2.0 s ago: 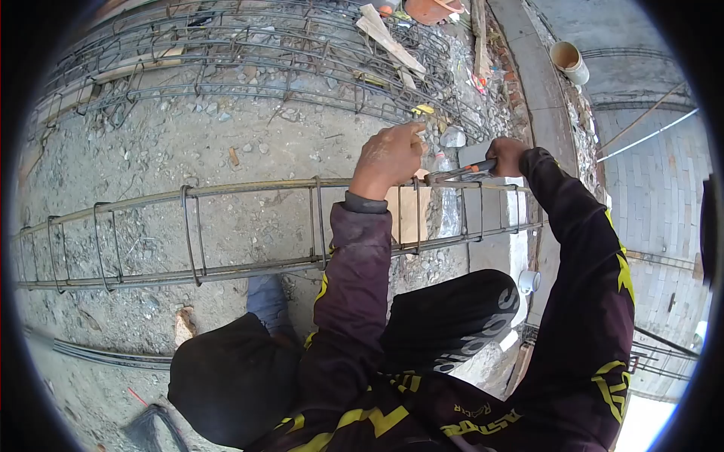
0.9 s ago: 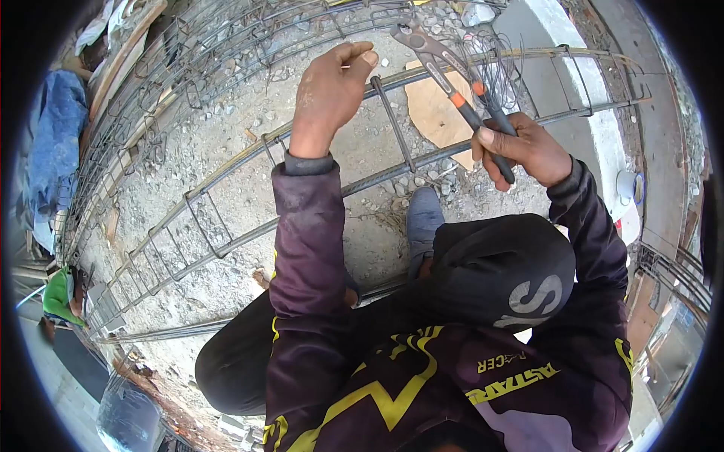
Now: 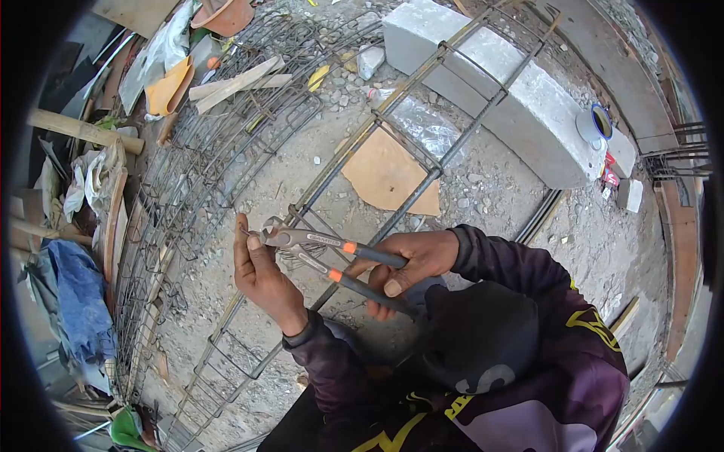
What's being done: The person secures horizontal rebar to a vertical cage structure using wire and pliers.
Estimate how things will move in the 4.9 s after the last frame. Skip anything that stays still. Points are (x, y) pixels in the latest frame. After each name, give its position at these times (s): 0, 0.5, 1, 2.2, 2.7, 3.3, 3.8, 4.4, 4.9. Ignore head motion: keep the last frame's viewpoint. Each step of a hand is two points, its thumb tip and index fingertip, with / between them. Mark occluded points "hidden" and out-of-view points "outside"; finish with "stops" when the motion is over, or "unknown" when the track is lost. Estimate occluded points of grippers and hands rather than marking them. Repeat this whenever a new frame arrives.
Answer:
pliers with black and orange handles: (338, 258) (423, 98) stops
bundle of thin tie wires: (311, 246) (310, 282) (347, 311) (398, 274) hidden hidden hidden hidden hidden
short piece of tie wire: hidden hidden (341, 245) (347, 231) (255, 241) (241, 237) (233, 235) (232, 254) (232, 247)
left hand: (257, 236)/(248, 215) (275, 244)/(254, 219) (336, 255)/(324, 219) (328, 226)/(335, 216) (217, 238)/(246, 229) (200, 288)/(216, 285) (213, 237)/(225, 222) (206, 249)/(223, 226) (204, 258)/(229, 244)
right hand: (387, 296)/(346, 284) (445, 127)/(438, 91) (346, 248)/(346, 242) (359, 240)/(351, 235) (286, 252)/(301, 237) (256, 303)/(263, 295) (262, 241)/(260, 235) (251, 260)/(253, 253) (256, 257)/(260, 243)

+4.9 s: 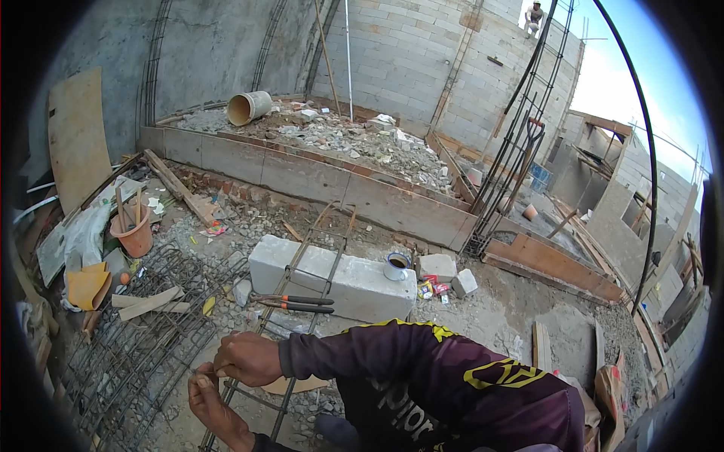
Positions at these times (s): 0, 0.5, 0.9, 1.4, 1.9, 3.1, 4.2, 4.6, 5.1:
bundle of thin tie wires: hidden hidden hidden (251, 381) hidden (259, 383) (242, 367) (237, 363) (231, 359)
short piece of tie wire: (212, 372) (208, 383) (206, 385) (200, 373) hidden (228, 382) (222, 379) (221, 386) (203, 381)
left hand: (196, 375)/(208, 373) (185, 387)/(196, 387) (179, 388)/(186, 388) (198, 385)/(185, 382) (215, 382)/(210, 389) (215, 383)/(217, 386) (230, 384)/(219, 385) (227, 387)/(218, 388) (223, 388)/(191, 391)
right hand: (227, 376)/(226, 372) (230, 393)/(230, 382) (220, 387)/(217, 381) (227, 368)/(220, 374) (247, 377)/(245, 383) (247, 377)/(241, 381) (221, 365)/(211, 365) (214, 378)/(214, 374) (205, 379)/(207, 375)

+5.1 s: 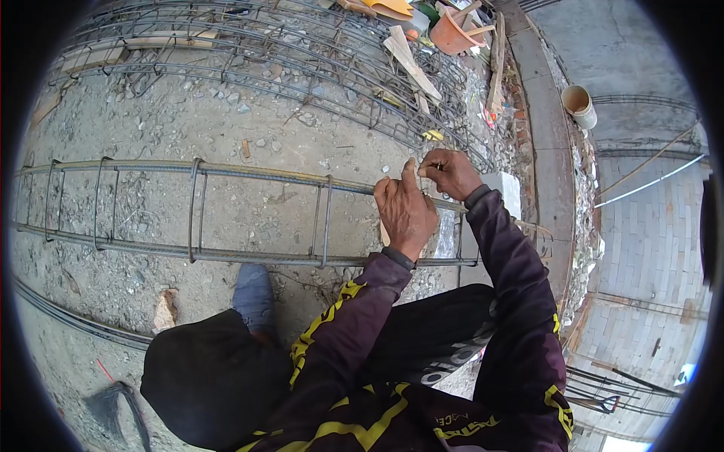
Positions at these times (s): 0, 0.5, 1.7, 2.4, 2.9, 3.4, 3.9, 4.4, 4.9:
pliers with black and orange handles: (517, 235) (517, 235) (514, 167) (454, 157) (446, 152) (448, 153) (456, 181) (467, 174) (486, 176)
bundle of thin tie wires: (461, 202) (465, 195) (461, 175) (472, 181) (474, 177) hidden hidden hidden hidden
short piece of tie wire: (423, 172) (429, 188) (425, 198) (422, 194) (419, 194) (421, 195) (420, 197) (410, 192) hidden
left hand: (422, 197)/(410, 160) (425, 197)/(421, 167) (429, 204)/(427, 203) (425, 201)/(423, 205) (425, 200)/(424, 205) (424, 200)/(421, 202) (424, 206)/(420, 204) (456, 217)/(439, 168) (478, 179)/(476, 145)
right hand: (423, 172)/(427, 174) (435, 178)/(440, 186) (531, 189)/(515, 167) (491, 139)/(456, 133) (481, 132)/(449, 128) (480, 134)/(468, 125) (476, 182)/(470, 170) (486, 185)/(507, 187) (511, 180)/(499, 158)

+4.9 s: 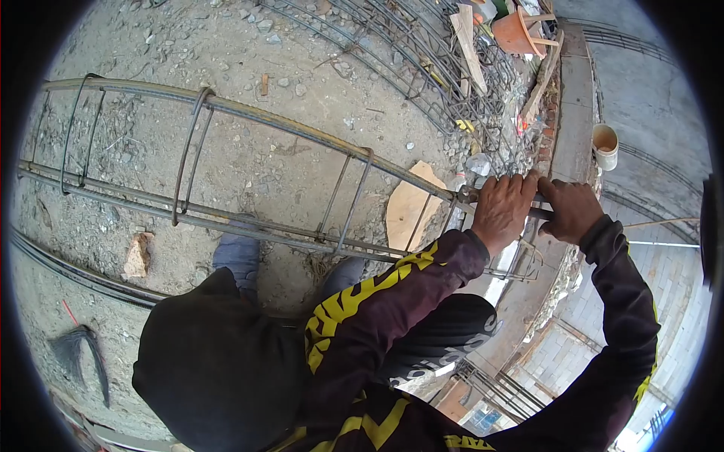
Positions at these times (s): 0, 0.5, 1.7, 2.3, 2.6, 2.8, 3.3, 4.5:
pliers with black and orange handles: (539, 210) (481, 189) (540, 191) (522, 168) (535, 186) (532, 192) (508, 205) (463, 232)
bundle of thin tie wires: hidden hidden hidden hidden hidden hidden (504, 232) (594, 76)
left hand: (518, 201)/(530, 168) (529, 191)/(524, 148) (537, 191)/(539, 162) (520, 185)/(509, 145) (526, 195)/(527, 148) (533, 216)/(534, 154) (474, 230)/(502, 177) (588, 114)/(566, 44)
right hand: (550, 215)/(545, 189) (547, 191)/(554, 187) (553, 196)/(553, 171) (543, 161)/(545, 149) (558, 194)/(558, 186) (548, 211)/(561, 202) (534, 230)/(547, 235) (464, 271)/(471, 246)

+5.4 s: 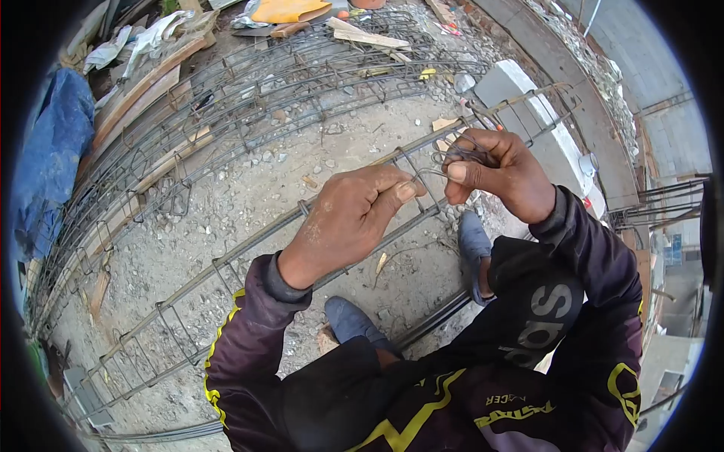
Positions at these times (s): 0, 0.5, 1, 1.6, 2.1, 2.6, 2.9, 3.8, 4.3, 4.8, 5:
bundle of thin tie wires: (466, 154) (461, 258) hidden hidden hidden hidden hidden hidden hidden hidden hidden
short piece of tie wire: (430, 173) (449, 255) (442, 255) (455, 258) (433, 232) (434, 220) (432, 218) (437, 219) (444, 214) stops
left hand: (414, 187)/(411, 191) (450, 259)/(437, 269) (443, 254)/(433, 254) (456, 264)/(456, 262) (447, 237)/(449, 218) (436, 221)/(419, 210) (436, 217)/(423, 212) (438, 212)/(428, 213) (424, 212)/(432, 209) (443, 192)/(431, 214) (445, 194)/(432, 213)
right hand: (453, 171)/(447, 169) (452, 268)/(439, 248) (449, 261)/(438, 265) (463, 266)/(452, 275) (448, 243)/(435, 249) (440, 221)/(429, 226) (438, 221)/(428, 226) (442, 226)/(437, 218) (450, 225)/(445, 200) (450, 224)/(446, 205) (453, 220)/(452, 206)

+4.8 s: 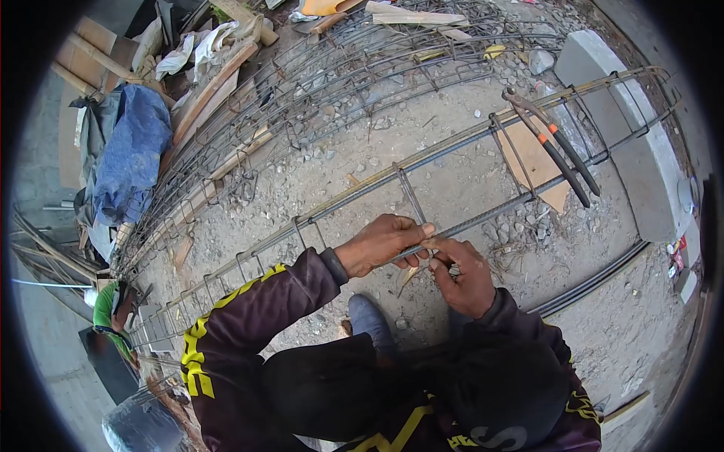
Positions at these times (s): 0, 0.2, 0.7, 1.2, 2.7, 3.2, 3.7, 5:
short piece of tie wire: (430, 247) (431, 253) (431, 260) (434, 242) (445, 247) (445, 249) (437, 244) (424, 249)
left hand: (433, 225)/(424, 247) (434, 228)/(423, 246) (436, 235)/(423, 248) (435, 235)/(425, 251) (438, 233)/(426, 247) (438, 232)/(427, 246) (430, 231)/(427, 247) (420, 241)/(424, 249)
right hand: (437, 264)/(432, 242) (440, 261)/(445, 243) (435, 273)/(439, 272) (454, 228)/(455, 227) (474, 242)/(466, 234) (464, 262)/(466, 259) (454, 259)/(443, 243) (425, 253)/(430, 251)

